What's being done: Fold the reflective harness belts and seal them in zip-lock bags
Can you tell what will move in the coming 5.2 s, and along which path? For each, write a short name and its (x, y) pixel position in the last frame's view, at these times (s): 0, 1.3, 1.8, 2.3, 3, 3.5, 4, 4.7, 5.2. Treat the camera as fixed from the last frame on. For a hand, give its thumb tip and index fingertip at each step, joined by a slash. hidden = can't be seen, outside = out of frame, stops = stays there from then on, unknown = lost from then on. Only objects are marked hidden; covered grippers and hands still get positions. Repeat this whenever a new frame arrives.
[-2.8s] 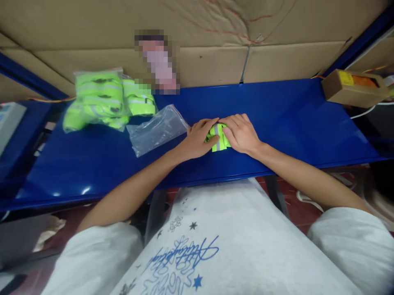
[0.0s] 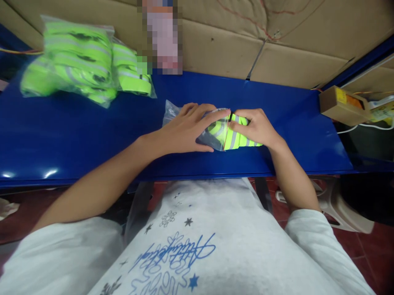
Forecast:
neon reflective harness belt: (234, 133) (226, 138) (219, 135) (210, 126) (191, 131) (200, 131) (197, 141) (199, 131) (205, 139)
clear zip-lock bag: (197, 129) (194, 130) (196, 131) (203, 123) (190, 126) (200, 128) (197, 136) (200, 126) (206, 135)
left hand: (216, 151)/(228, 111) (219, 150)/(230, 114) (219, 148)/(228, 110) (220, 140)/(222, 97) (196, 93)/(216, 86) (223, 141)/(223, 107) unknown
right hand: (229, 123)/(243, 128) (229, 139)/(224, 125) (232, 145)/(219, 126) (214, 125)/(213, 114) (208, 136)/(207, 111) (217, 131)/(210, 123) (222, 120)/(227, 115) (229, 109)/(233, 113) (225, 111)/(226, 114)

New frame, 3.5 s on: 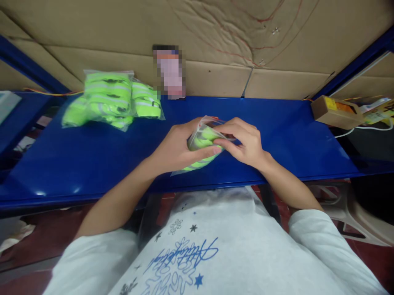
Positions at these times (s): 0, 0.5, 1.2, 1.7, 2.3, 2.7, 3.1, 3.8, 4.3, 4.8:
neon reflective harness belt: (202, 146) (201, 153) (203, 147) (210, 154) (217, 158) (218, 161) (215, 160) (216, 166) (216, 171) (214, 171)
clear zip-lock bag: (202, 143) (201, 149) (204, 143) (210, 151) (218, 154) (218, 157) (215, 157) (216, 163) (216, 169) (213, 169)
right hand: (216, 145)/(210, 139) (219, 136)/(223, 131) (224, 127)/(229, 129) (221, 128)/(223, 130) (222, 132)/(224, 132) (225, 135)/(225, 133) (225, 131)/(227, 133) (219, 136)/(221, 138) (215, 138)/(220, 140) (214, 141)/(218, 141)

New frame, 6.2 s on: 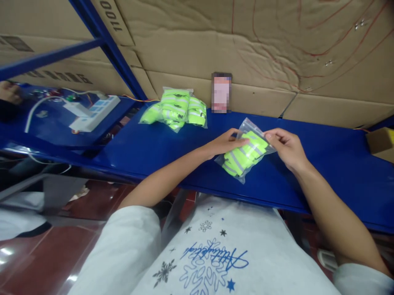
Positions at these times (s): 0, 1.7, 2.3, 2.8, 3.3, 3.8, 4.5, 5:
neon reflective harness belt: (245, 153) (314, 130) (368, 117) stops
clear zip-lock bag: (245, 151) (312, 129) (364, 117) stops
bagged reflective harness belt: (175, 103) (179, 101) (271, 136) (323, 126) (389, 136) stops
bagged reflective harness belt: (197, 112) (197, 112) (197, 112) (200, 114) (284, 144) (293, 132) (302, 122) (302, 122)
bagged reflective harness belt: (174, 123) (174, 123) (174, 123) (174, 123) (174, 123) (185, 111) (314, 140) (343, 122)
clear zip-lock bag: (151, 114) (151, 114) (151, 114) (151, 114) (151, 114) (151, 114) (151, 114) (163, 121)
neon reflective harness belt: (151, 114) (151, 114) (151, 114) (151, 114) (151, 114) (151, 114) (151, 114) (163, 121)
left hand: (250, 140)/(245, 137) (190, 112)/(168, 96) (246, 161)/(239, 126) (204, 126)/(200, 114) (269, 166)/(271, 149) (187, 123)/(176, 107) (285, 164)/(284, 137) unknown
right hand: (265, 136)/(262, 138) (318, 142)/(330, 125) (263, 129)/(259, 120) (350, 116)/(365, 126) (307, 145)/(295, 140) unknown

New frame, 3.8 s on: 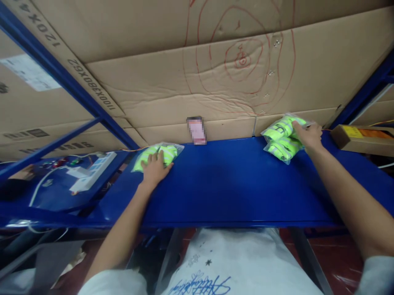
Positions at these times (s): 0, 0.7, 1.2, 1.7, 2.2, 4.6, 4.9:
bagged reflective harness belt: (269, 143) (278, 129) stops
bagged reflective harness belt: (166, 153) (255, 159) (290, 132) (292, 131) (288, 138) stops
clear zip-lock bag: (143, 159) (143, 159) (152, 164) (160, 169) (238, 154) (285, 138) (285, 133)
neon reflective harness belt: (143, 159) (143, 159) (152, 164) (160, 169) (238, 154) (285, 138) (285, 133)
left hand: (172, 161)/(162, 150) (258, 179)/(250, 156) unknown

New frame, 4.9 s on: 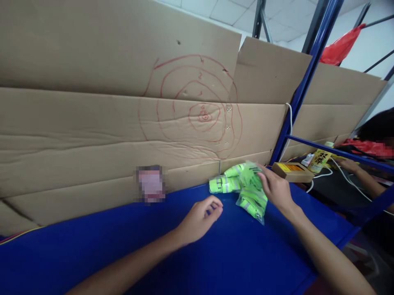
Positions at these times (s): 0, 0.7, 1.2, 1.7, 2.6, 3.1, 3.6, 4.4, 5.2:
clear zip-lock bag: (251, 178) (209, 223) (205, 220) (202, 224) (208, 219) (208, 221) (206, 218) (190, 246) (175, 254)
neon reflective harness belt: (251, 178) (212, 217) (206, 217) (202, 220) (208, 216) (205, 221) (205, 217) (190, 245) (182, 244)
left hand: (223, 211)/(222, 211) (196, 230)/(197, 237) (196, 229)/(193, 240) (200, 240)/(199, 251) (195, 242)/(188, 257) (199, 240)/(189, 209) (200, 239)/(193, 212) (181, 270)/(181, 245) (164, 267)/(167, 259)
right hand: (259, 176)/(256, 167) (226, 197)/(218, 202) (197, 240)/(203, 232) (197, 241)/(207, 243) (216, 212)/(217, 215) (221, 202)/(225, 203) (223, 234)/(212, 208) (206, 256)/(207, 248) (207, 246)/(193, 231)

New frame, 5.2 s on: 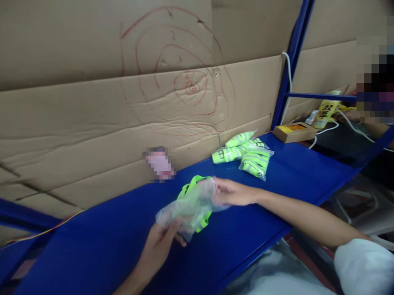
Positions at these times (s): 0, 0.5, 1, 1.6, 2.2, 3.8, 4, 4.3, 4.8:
bagged reflective harness belt: (256, 163) (256, 163) (254, 165) (197, 213) (194, 210) (195, 206) (199, 208) (197, 226) (197, 223)
clear zip-lock bag: (191, 208) (285, 126) (273, 143) stops
neon reflective harness belt: (195, 202) (177, 195) stops
left hand: (182, 216)/(186, 213) (196, 243)/(208, 235) (196, 245)/(207, 241) (181, 238)/(182, 227) (188, 240)/(190, 238) (174, 218)/(174, 221) (188, 232)/(178, 218) (201, 249)/(183, 205) (200, 235)/(185, 206)
right hand: (212, 195)/(201, 189) (285, 129)/(288, 125) (249, 161)/(257, 145) (205, 230)/(201, 242) (207, 224)/(203, 226) (208, 225)/(212, 225) (209, 221)/(216, 223) (214, 213)/(221, 214) (208, 231)/(206, 209)

